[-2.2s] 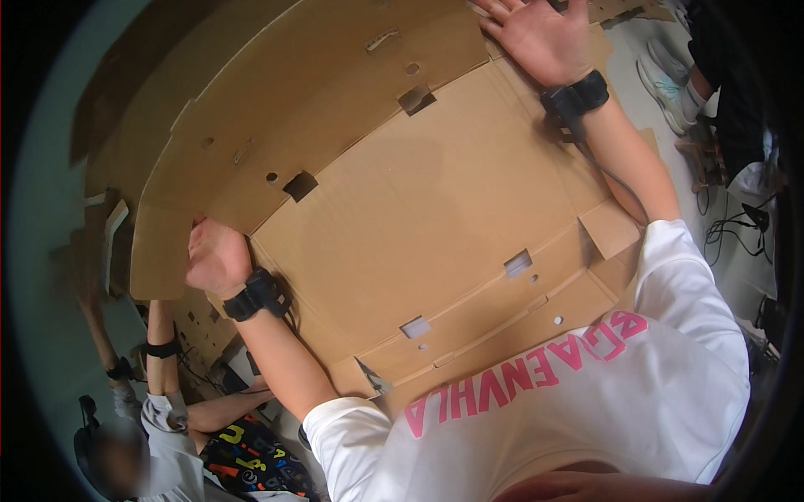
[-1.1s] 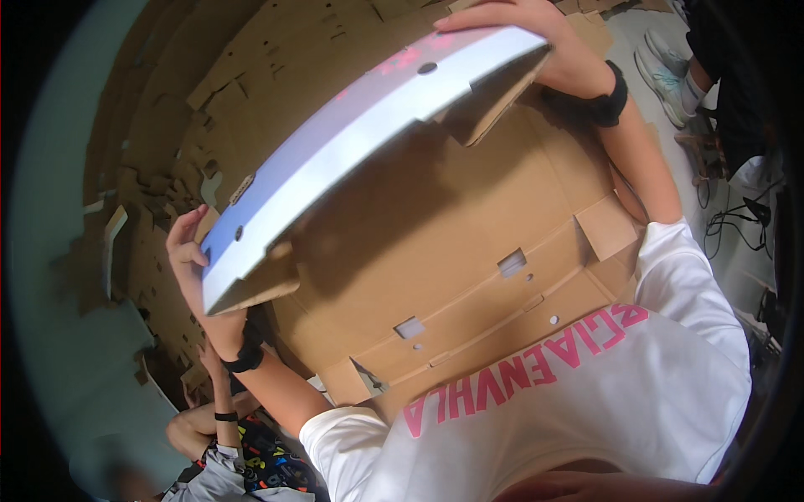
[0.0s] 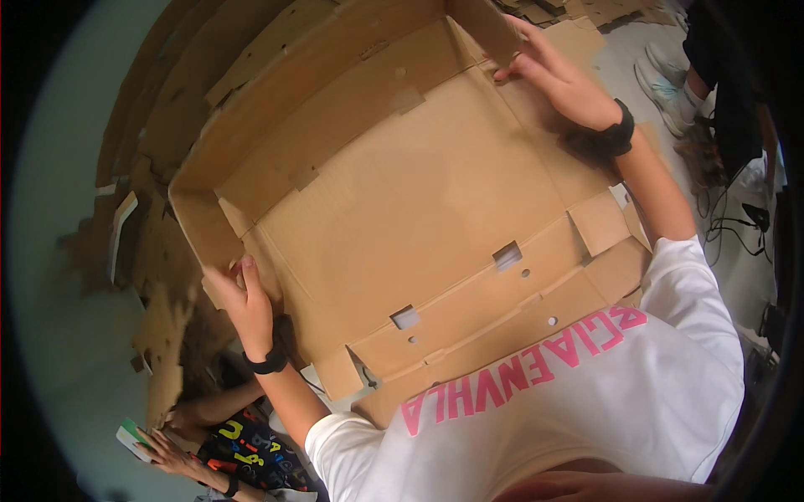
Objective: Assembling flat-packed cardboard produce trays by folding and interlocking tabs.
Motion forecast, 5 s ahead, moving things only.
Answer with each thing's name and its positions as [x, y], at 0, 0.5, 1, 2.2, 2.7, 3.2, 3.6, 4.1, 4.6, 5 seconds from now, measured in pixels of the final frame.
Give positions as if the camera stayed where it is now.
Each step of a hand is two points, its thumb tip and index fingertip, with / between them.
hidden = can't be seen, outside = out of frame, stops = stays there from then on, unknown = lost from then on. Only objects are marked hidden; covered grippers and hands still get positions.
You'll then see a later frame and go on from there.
die-cut cardboard tray blank: [402, 207] [395, 215] [396, 209] [403, 217] [403, 217] [391, 227] [405, 229] [400, 215] [370, 184] [385, 133]
left hand: [246, 259]/[205, 240] [304, 365]/[311, 340] [330, 395]/[324, 359] [396, 389]/[389, 361] [322, 346]/[341, 358] [351, 390]/[305, 333] [388, 454]/[345, 433] [410, 423]/[382, 399] [434, 412]/[403, 376] [403, 390]/[357, 356]
right hand: [519, 60]/[497, 20] [643, 158]/[619, 126] [638, 231]/[619, 190] [587, 278]/[575, 239] [564, 194]/[564, 207] [600, 199]/[554, 159] [664, 276]/[662, 265] [631, 340]/[614, 314] [578, 246]/[572, 220] [630, 181]/[607, 140]

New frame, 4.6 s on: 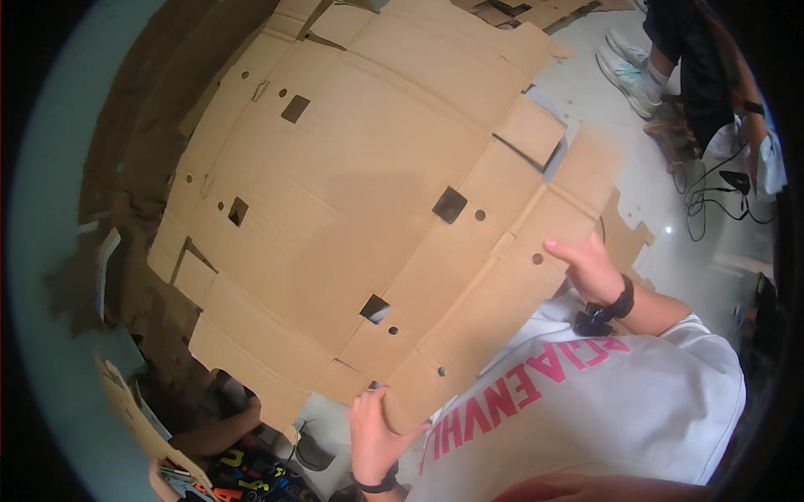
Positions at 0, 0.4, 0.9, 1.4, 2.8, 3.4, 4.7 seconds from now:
die-cut cardboard tray blank: [333, 201] [332, 142] [375, 39] outside outside outside [482, 21]
left hand: [425, 423]/[388, 390] [388, 403]/[336, 372] [298, 338]/[264, 307] [280, 332]/[258, 305] [278, 323]/[267, 305] [281, 320]/[272, 302] [275, 258]/[265, 229]
right hand: [549, 236]/[540, 212] [588, 158]/[558, 121] unknown

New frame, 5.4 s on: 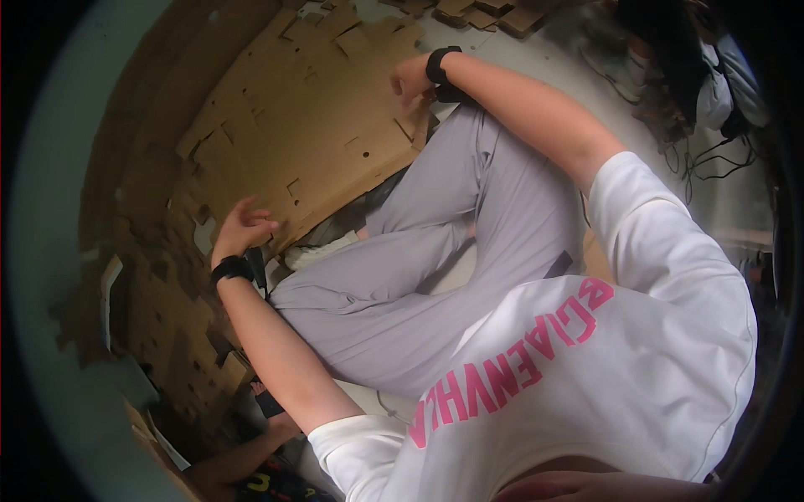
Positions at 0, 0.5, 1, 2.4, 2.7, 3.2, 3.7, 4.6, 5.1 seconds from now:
die-cut cardboard tray blank: [295, 125] [287, 134] [292, 133] [279, 128] [276, 123] [277, 121] [278, 126] [293, 147] [295, 148]
left hand: [270, 236]/[252, 206] [235, 239]/[223, 245] [296, 235]/[286, 224] [246, 209]/[237, 205] [251, 211]/[255, 221] [248, 211]/[241, 204] [291, 199]/[269, 171] [304, 216]/[297, 199] [309, 219]/[301, 201]
right hand: [403, 109]/[404, 95] [396, 155]/[372, 147] [402, 167]/[370, 143] [363, 94]/[362, 88] [358, 92]/[377, 97] [353, 88]/[357, 84] [354, 114]/[347, 102] [373, 149]/[354, 149] [375, 153]/[354, 154]

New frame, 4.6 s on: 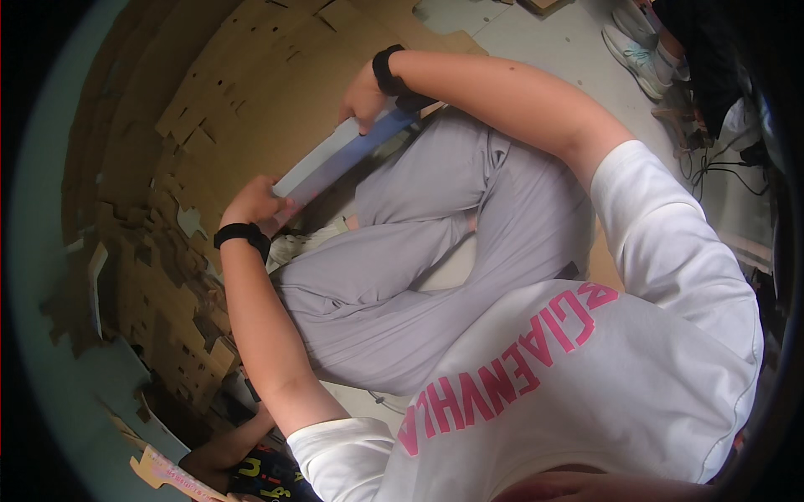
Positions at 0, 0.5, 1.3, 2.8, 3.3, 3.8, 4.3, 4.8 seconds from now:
die-cut cardboard tray blank: [279, 125] [281, 127] [282, 126] [267, 95] [268, 93] [270, 92] stops
left hand: [290, 203]/[282, 182] [295, 206]/[287, 184] [295, 207]/[294, 182] [274, 181]/[266, 178] [276, 181]/[271, 179] [277, 182]/[270, 182] [274, 181]/[270, 180] [270, 182]/[272, 181]
right hand: [367, 131]/[346, 129] [368, 136]/[345, 134] [365, 135]/[347, 134] [328, 81]/[320, 68] [329, 84]/[321, 69] [328, 87]/[320, 72] [327, 88]/[319, 73] [349, 86]/[372, 59]

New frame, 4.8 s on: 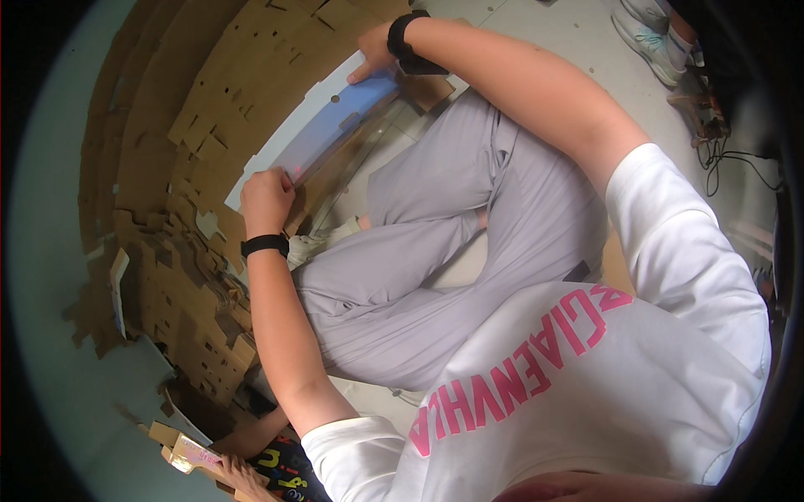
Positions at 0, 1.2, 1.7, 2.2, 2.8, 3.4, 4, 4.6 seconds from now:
die-cut cardboard tray blank: [276, 94] [272, 97] [287, 111] [286, 120] [233, 81] [374, 243] [373, 224] [378, 215]
left hand: [283, 186]/[285, 185] [248, 188]/[255, 205] [225, 197]/[224, 210] [302, 265]/[275, 240] [139, 240]/[136, 214] [432, 396]/[415, 374] [174, 249]/[175, 247] [194, 214]/[176, 211]
right hand: [353, 88]/[375, 58] [357, 80]/[374, 66] [369, 53]/[384, 34] [382, 159]/[392, 122] outside [561, 258]/[537, 253] [568, 284]/[531, 257] [363, 40]/[360, 46]

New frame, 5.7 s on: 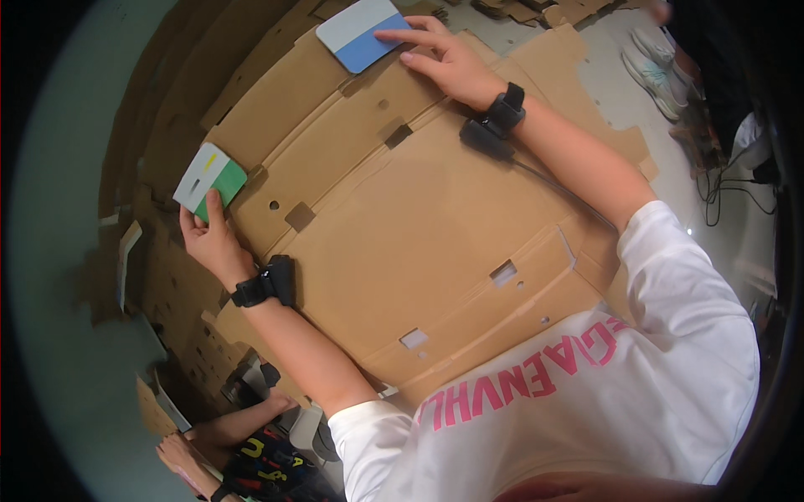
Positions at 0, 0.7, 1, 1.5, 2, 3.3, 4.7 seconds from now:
die-cut cardboard tray blank: [402, 238] [398, 238] [396, 236] [400, 237] [399, 243] [397, 244] [406, 261]
left hand: [210, 192]/[192, 189] [199, 237]/[200, 214] [200, 236]/[201, 214] [212, 235]/[211, 214] [186, 255]/[173, 235] [168, 254]/[180, 218] [303, 308]/[280, 295]
right hand: [406, 54]/[382, 38] [458, 11]/[418, 13] outside [384, 121]/[358, 90] [386, 128]/[357, 87] [470, 18]/outside [494, 153]/[473, 119]

